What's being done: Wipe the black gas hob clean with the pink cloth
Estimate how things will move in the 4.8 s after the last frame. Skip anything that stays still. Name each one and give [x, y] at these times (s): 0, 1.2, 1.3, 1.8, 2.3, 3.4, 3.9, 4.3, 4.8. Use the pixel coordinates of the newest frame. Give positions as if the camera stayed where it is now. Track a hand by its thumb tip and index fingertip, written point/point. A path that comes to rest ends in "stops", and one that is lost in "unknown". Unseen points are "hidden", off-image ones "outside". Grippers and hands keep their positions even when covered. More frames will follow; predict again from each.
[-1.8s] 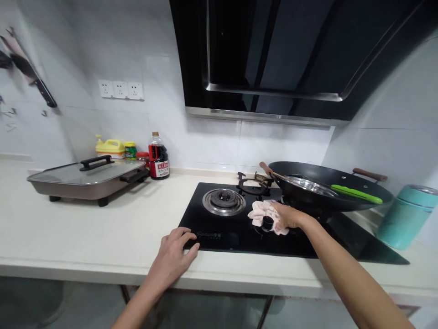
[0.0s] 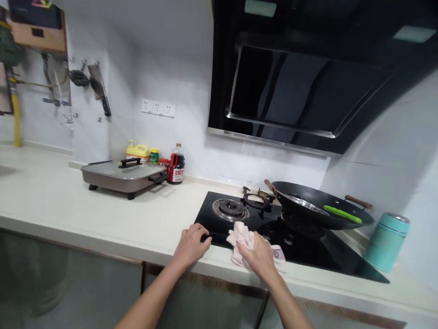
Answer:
pink cloth with purple lettering: [248, 247] [219, 228] [218, 228] [283, 251] hidden [242, 229] [220, 230] [209, 235] [212, 245]
left hand: [208, 239]/[208, 239] [206, 228]/[207, 223] [206, 228]/[207, 224] [209, 231]/[209, 234] [210, 233]/[209, 235] [205, 226]/[206, 228] [202, 225]/[202, 217] [207, 240]/[208, 225] [231, 254]/[226, 232]
right hand: [241, 243]/[247, 241] [210, 231]/[214, 222] [211, 232]/[214, 222] [285, 258]/[288, 250] unknown

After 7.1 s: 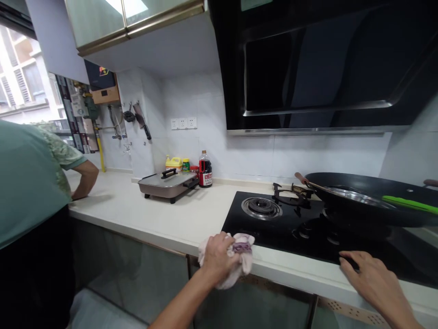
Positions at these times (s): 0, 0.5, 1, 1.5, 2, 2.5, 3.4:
pink cloth with purple lettering: [229, 259] [233, 209] [251, 223] [285, 247] [213, 234] [237, 252] [280, 275]
left hand: [236, 252]/[237, 244] [241, 206]/[236, 196] [270, 228]/[265, 220] [298, 258]/[291, 247] [214, 233]/[215, 229] [250, 264]/[247, 254] [270, 276]/[272, 243]
right hand: [344, 260]/[341, 255] [343, 257]/[340, 254] [343, 257]/[341, 254] [344, 260]/[342, 256] [345, 260]/[341, 255] [343, 260]/[341, 255] [275, 283]/[270, 255]

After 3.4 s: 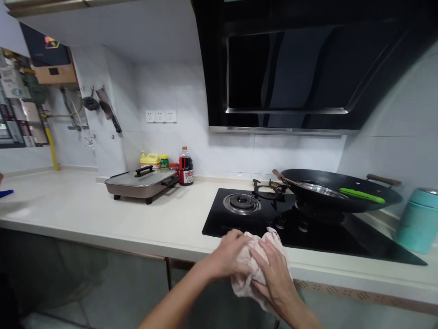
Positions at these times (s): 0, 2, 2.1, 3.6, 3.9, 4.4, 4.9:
pink cloth with purple lettering: [259, 267] outside [419, 263] [303, 219] [305, 217] [270, 214] [266, 216]
left hand: [250, 268]/[252, 238] [207, 224]/[206, 226] [207, 224]/[205, 227] [210, 226]/[208, 228] stops
right hand: [254, 274]/[250, 249] outside outside [295, 214]/[291, 213] [280, 212]/[280, 213] [254, 213]/[252, 214] [251, 210]/[262, 208]

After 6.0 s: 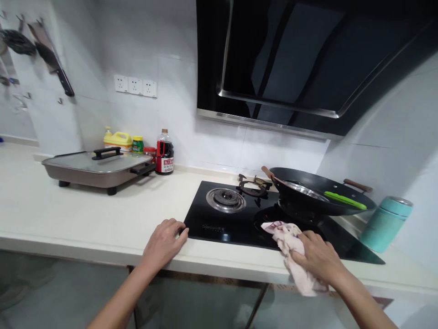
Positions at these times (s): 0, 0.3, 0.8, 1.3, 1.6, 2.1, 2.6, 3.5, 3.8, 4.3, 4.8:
pink cloth with purple lettering: [294, 253] [296, 257] [278, 243] [286, 255] [294, 266] [312, 247] [314, 251] [212, 238] [259, 249] [328, 256] [213, 249]
right hand: [293, 251]/[295, 242] [276, 240]/[272, 228] [254, 199]/[259, 204] [264, 222]/[277, 216] [275, 248]/[273, 238] [297, 221]/[297, 224] [303, 238]/[309, 232] [203, 229]/[211, 221] [254, 236]/[259, 233] [316, 238]/[327, 243] [204, 234]/[214, 231]

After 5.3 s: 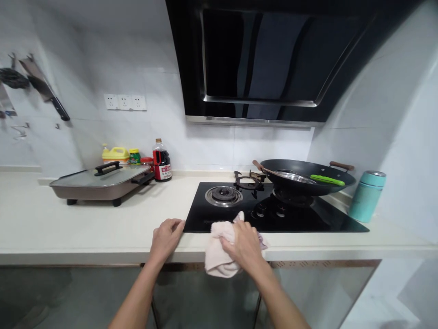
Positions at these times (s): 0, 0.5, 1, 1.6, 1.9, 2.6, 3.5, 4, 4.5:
pink cloth with purple lettering: [229, 248] [326, 237] [251, 256] [289, 261] [316, 263] [207, 261] [246, 261] [213, 263] [140, 270]
left hand: [183, 222]/[184, 225] [183, 223]/[184, 225] [185, 224]/[185, 228] [185, 224]/[185, 228] [187, 225]/[186, 229] [184, 228]/[186, 224] [253, 264]/[252, 244] [209, 274]/[210, 249] [134, 279]/[138, 247]
right hand: [225, 237]/[232, 231] [320, 224]/[332, 231] [251, 259]/[264, 248] [294, 270]/[291, 255] [317, 263]/[318, 244] [196, 266]/[200, 248] [261, 229]/[260, 226] [262, 232]/[261, 226] [260, 234]/[261, 227]

